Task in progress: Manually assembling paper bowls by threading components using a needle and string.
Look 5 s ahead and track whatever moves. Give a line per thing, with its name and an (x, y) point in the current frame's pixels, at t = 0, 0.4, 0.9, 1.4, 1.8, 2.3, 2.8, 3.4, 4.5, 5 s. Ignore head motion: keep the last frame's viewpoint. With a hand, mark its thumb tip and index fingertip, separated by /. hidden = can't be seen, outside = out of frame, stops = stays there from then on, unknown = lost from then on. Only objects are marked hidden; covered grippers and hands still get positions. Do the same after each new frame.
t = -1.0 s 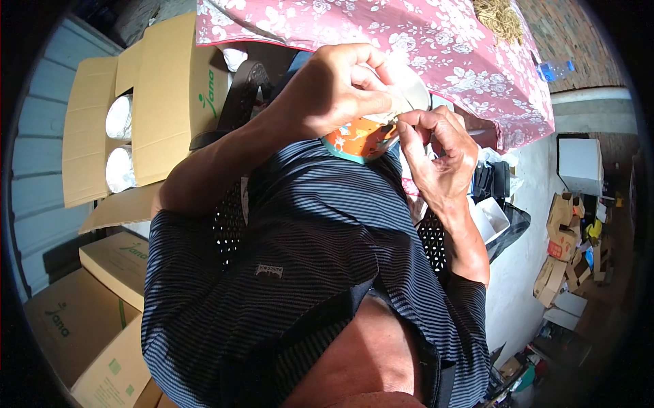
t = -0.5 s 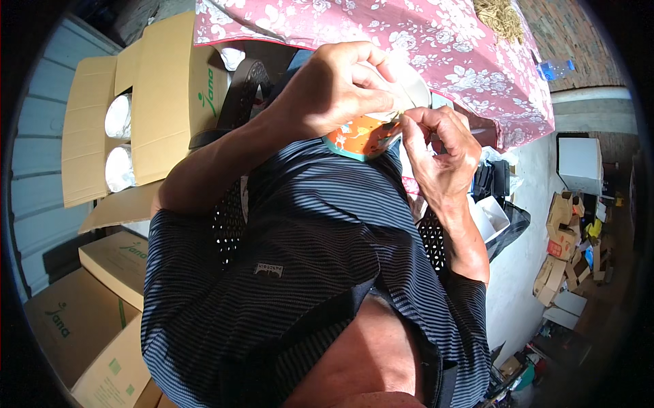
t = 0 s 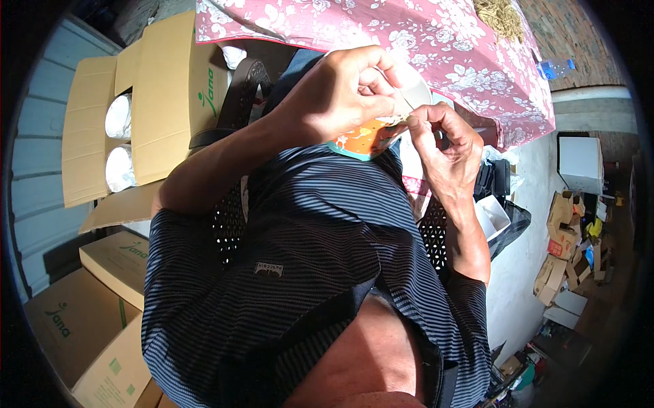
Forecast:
orange patterned paper bowl: (377, 113) (378, 111) (378, 108) (378, 108) (378, 109) (376, 107) (383, 108) (393, 109) (361, 81) hidden
tan string handle: (407, 115) (410, 120) (412, 123) (416, 131) (405, 127) (402, 126) (404, 130) (421, 144) (386, 66) outside
left hand: (394, 107)/(389, 89) (396, 126)/(400, 100) (377, 112)/(391, 106) (364, 108)/(384, 105) (365, 105)/(382, 99) (375, 115)/(383, 107) (379, 118)/(370, 107) (397, 142)/(398, 133) (367, 31)/(369, 27) outside
right hand: (410, 120)/(414, 122) (420, 121)/(418, 122) (427, 123)/(425, 126) (412, 148)/(422, 113) (406, 137)/(411, 121) (412, 134)/(412, 121) (413, 137)/(415, 128) (433, 144)/(438, 136) (372, 140)/(404, 92) unknown

